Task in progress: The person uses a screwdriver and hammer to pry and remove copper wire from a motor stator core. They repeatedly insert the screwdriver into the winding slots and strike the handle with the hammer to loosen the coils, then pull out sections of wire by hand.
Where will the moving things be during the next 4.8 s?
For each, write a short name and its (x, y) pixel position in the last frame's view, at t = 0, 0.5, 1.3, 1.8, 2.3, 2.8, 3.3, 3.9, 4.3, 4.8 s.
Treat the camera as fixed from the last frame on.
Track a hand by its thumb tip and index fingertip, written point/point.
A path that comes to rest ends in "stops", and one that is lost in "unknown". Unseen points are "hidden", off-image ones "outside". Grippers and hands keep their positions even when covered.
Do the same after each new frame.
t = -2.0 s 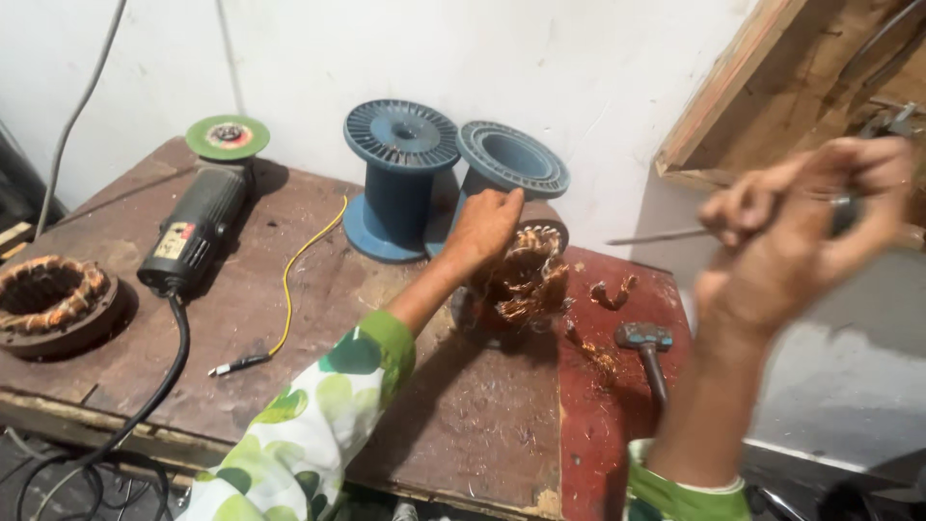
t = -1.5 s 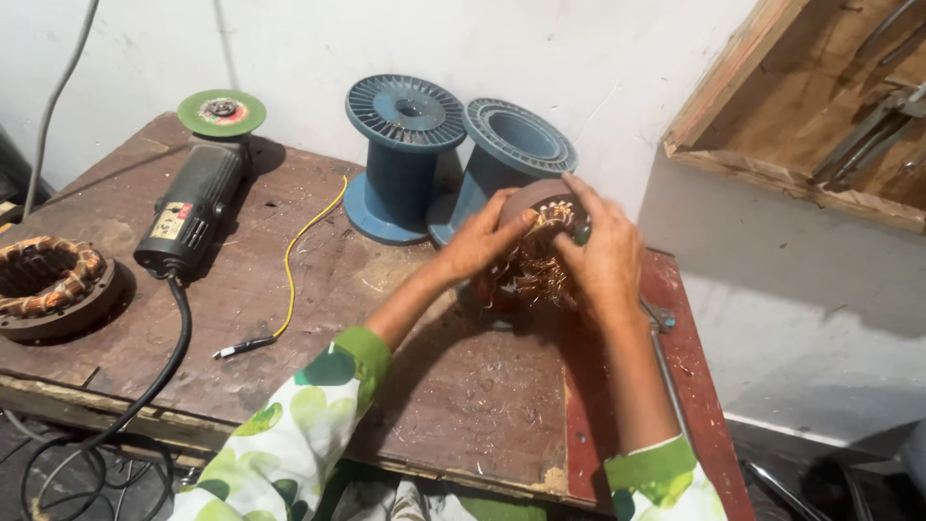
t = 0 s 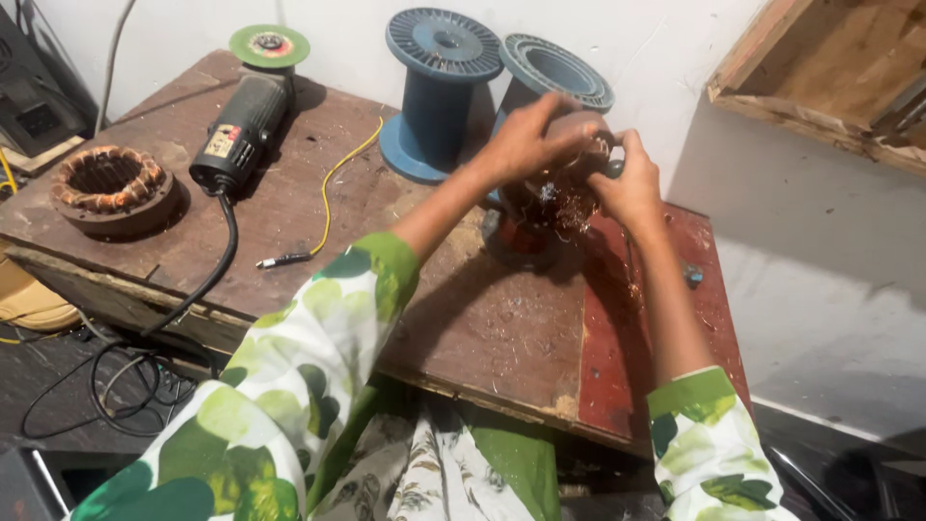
motor stator core with partly stripped copper windings: (564, 171) (568, 180) (570, 192) (578, 203) (580, 198) (577, 200) (579, 200) (588, 204) (589, 195) (591, 204)
green-handled screwdriver: (612, 168) (688, 122) (673, 70) (626, 80) (596, 83) (693, 104) (667, 86) (624, 86) (619, 75) (622, 102)
left hand: (632, 109)/(606, 78) (596, 131)/(587, 116) (589, 134)/(577, 126) (579, 145)/(578, 142) (581, 148)/(581, 141) (595, 141)/(591, 135) (593, 146)/(593, 139) (588, 152)/(589, 147) (602, 134)/(601, 132) (598, 159)/(595, 153)
right hand: (584, 167)/(604, 133) (782, 11)/(746, 32) outside outside outside (833, 1)/(782, 11) outside outside outside outside/(597, 12)

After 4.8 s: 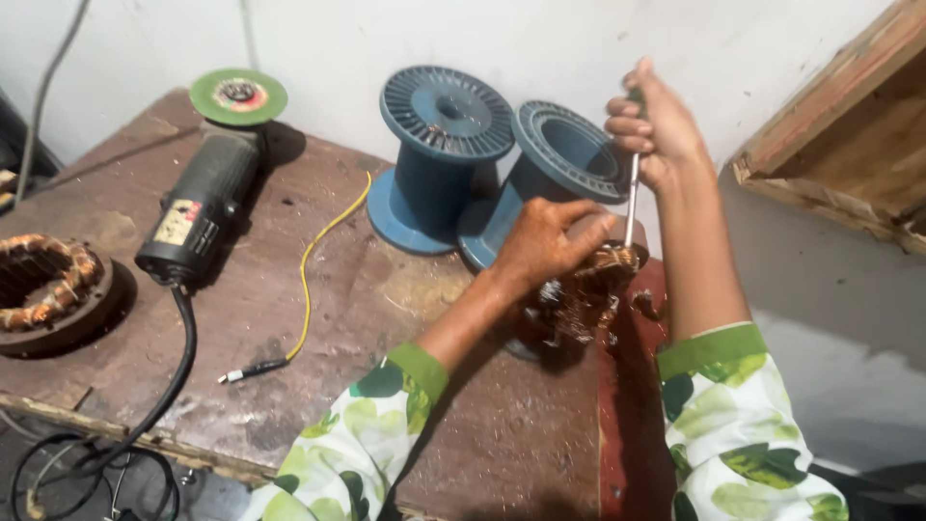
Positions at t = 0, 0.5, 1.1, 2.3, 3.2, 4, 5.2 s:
motor stator core with partly stripped copper windings: (599, 272) (597, 275) (595, 279) (588, 275) (584, 256) (571, 263) (581, 256)
green-handled screwdriver: (635, 166) (619, 165) (645, 164) (674, 325) (553, 372) (534, 379) (594, 293)
left hand: (609, 227)/(602, 214) (600, 226)/(592, 223) (603, 217)/(597, 205) (594, 205)/(587, 202) (589, 189)/(579, 211) (594, 185)/(577, 210) (589, 181)/(573, 212)
right hand: (631, 37)/(612, 69) (583, 55)/(579, 77) (666, 25)/(645, 56) (790, 411)/(737, 357) (600, 327)/(610, 318) (603, 260)/(598, 248) (593, 302)/(603, 294)

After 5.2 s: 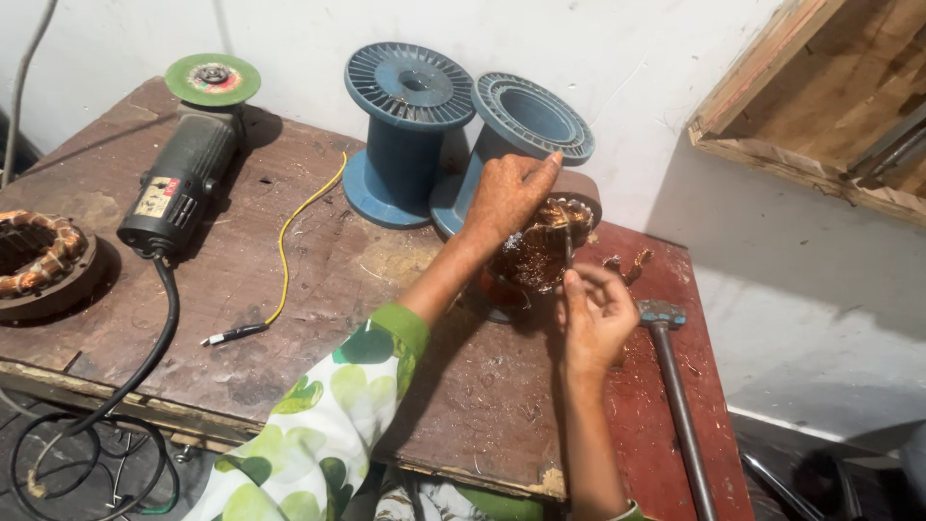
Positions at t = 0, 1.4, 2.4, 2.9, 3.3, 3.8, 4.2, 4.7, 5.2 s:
motor stator core with partly stripped copper windings: (554, 229) (575, 294) (572, 308) (613, 304) (534, 217) (554, 221) (555, 223) (568, 231) (551, 223)
green-handled screwdriver: (569, 263) (651, 258) (639, 348) (675, 334) (590, 241) (590, 280) (636, 330) (624, 307) (617, 315)
left hand: (558, 154)/(546, 186) (546, 374)/(559, 351) (550, 368)/(536, 233) (584, 358)/(572, 208) (508, 252)/(508, 134) (565, 222)/(549, 162) (552, 202)/(553, 171) (578, 206)/(570, 174) (558, 187)/(539, 158)
right hand: (568, 273)/(577, 265) (629, 329)/(616, 282) (620, 329)/(620, 331) (677, 334)/(647, 311) (574, 241)/(563, 252) (579, 297)/(589, 262) (627, 383)/(636, 337) (636, 334)/(636, 316) (621, 341)/(614, 321)

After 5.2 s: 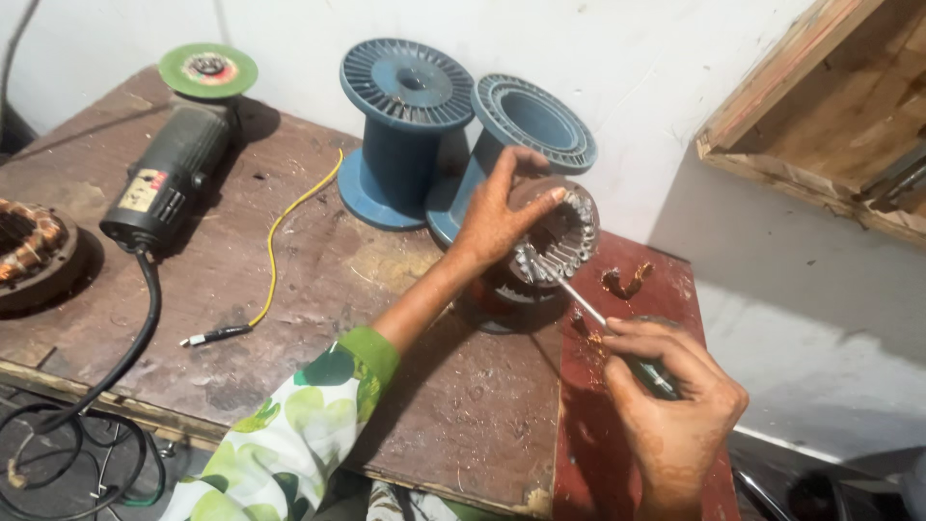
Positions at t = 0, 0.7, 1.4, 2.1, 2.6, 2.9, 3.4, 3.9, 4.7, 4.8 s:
green-handled screwdriver: (613, 331) (605, 324) (582, 253) (528, 200) (546, 224) (557, 232) (546, 221) (542, 213) (541, 198) (541, 198)
hammer with blue-marked head and metal handle: (671, 453) (671, 453) (671, 453) (668, 424) (734, 348) (796, 388) (705, 339) (737, 296) (766, 242) (833, 252)
left hand: (559, 195)/(542, 163) (556, 192)/(559, 177) (544, 243)/(565, 235) (519, 224)/(534, 209) (521, 234)/(542, 213) (531, 241)/(553, 222) (525, 232)/(547, 210) (517, 220)/(536, 199) stops
right hand: (616, 358)/(610, 337) (613, 347)/(612, 330) (648, 257)/(658, 223) (643, 370)/(656, 370) (701, 364)/(750, 309) (734, 381)/(797, 330) (687, 358)/(692, 282) (714, 324)/(740, 250) (737, 299)/(735, 233) (718, 312)/(705, 246)

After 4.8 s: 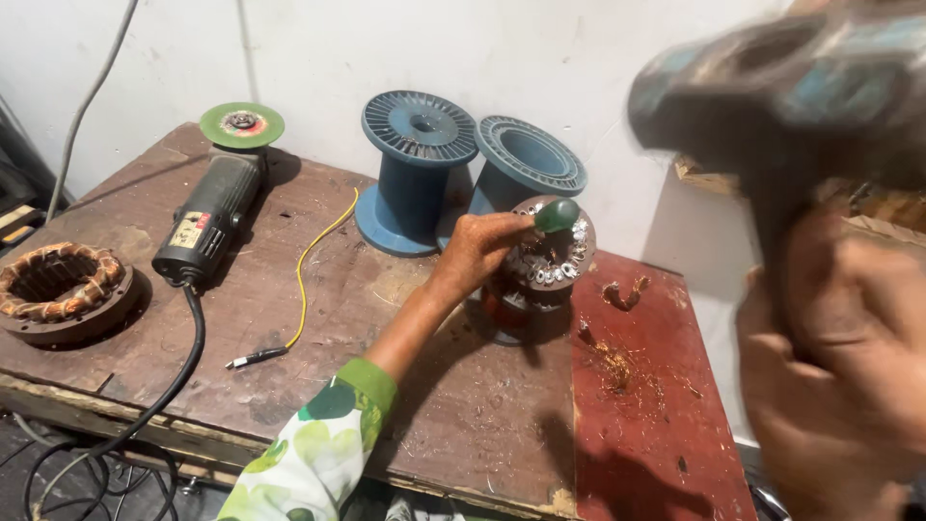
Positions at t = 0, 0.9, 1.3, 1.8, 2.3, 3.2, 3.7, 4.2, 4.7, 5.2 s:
motor stator core with partly stripped copper windings: (548, 246) (548, 246) (548, 246) (554, 249) (551, 246) (546, 251) (546, 251) (539, 252) stops
green-handled screwdriver: (541, 223) (538, 218) (536, 215) (553, 219) (512, 219) (469, 234) (422, 312) stops
hammer with blue-marked head and metal handle: (789, 239) (682, 261) (686, 244) (606, 292) (590, 320) (609, 376) (589, 371) (593, 381) (599, 399) (599, 399)
left hand: (519, 243)/(538, 220) (522, 223)/(537, 197) (530, 224)/(543, 202) (536, 231)/(542, 211) (510, 236)/(512, 220) (456, 263)/(459, 243) (450, 318)/(435, 283) (525, 238)/(508, 208) (507, 252)/(502, 227) (481, 241)/(495, 226)
right hand: (710, 309)/(691, 250) (686, 307)/(689, 228) (683, 301)/(702, 227) (568, 269)/(612, 239) (556, 269)/(591, 253) (587, 325)/(604, 307) (575, 376)/(588, 342) (531, 276)/(589, 213) (509, 265)/(533, 222) (483, 272)/(520, 253)

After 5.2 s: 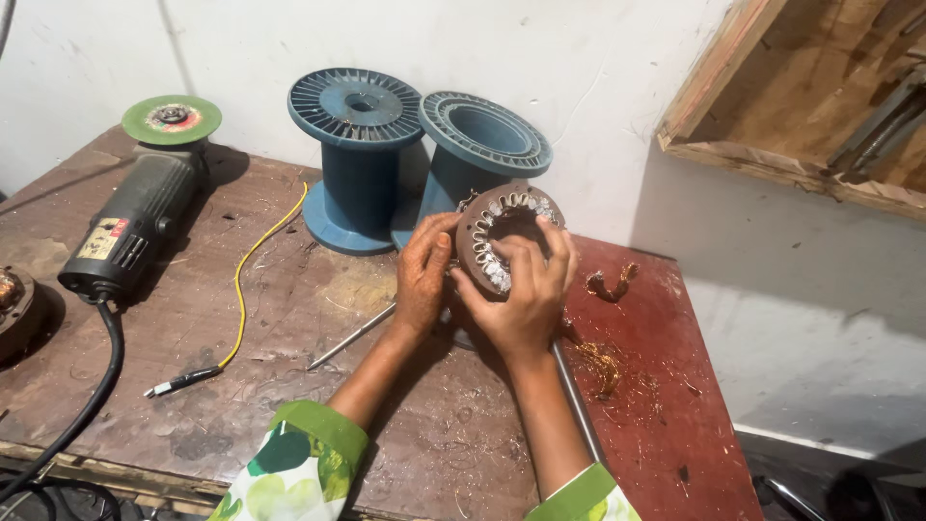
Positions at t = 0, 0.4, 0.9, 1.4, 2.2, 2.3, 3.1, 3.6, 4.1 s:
motor stator core with partly stripped copper windings: (508, 240) (530, 232) (568, 240) (525, 264) (521, 262) (519, 258) (520, 252) (514, 248) (509, 246)
green-handled screwdriver: (370, 324) (370, 324) (370, 324) (370, 324) (370, 324) (370, 324) (404, 307) (405, 378) (453, 383)
left hand: (449, 235)/(466, 218) (451, 232)/(450, 194) (447, 233)/(451, 200) (484, 261)/(494, 202) (551, 214)/(523, 204) (545, 213)/(525, 208) (559, 200)/(521, 172) (546, 202)/(516, 176) (551, 193)/(520, 167)
right hand: (456, 269)/(495, 246) (540, 242)/(555, 237) (642, 242)/(607, 221) (604, 249)/(575, 235) (557, 250)/(565, 232) (558, 247)/(568, 236) (405, 347)/(385, 323) (413, 339)/(390, 321) (488, 369)/(474, 350)

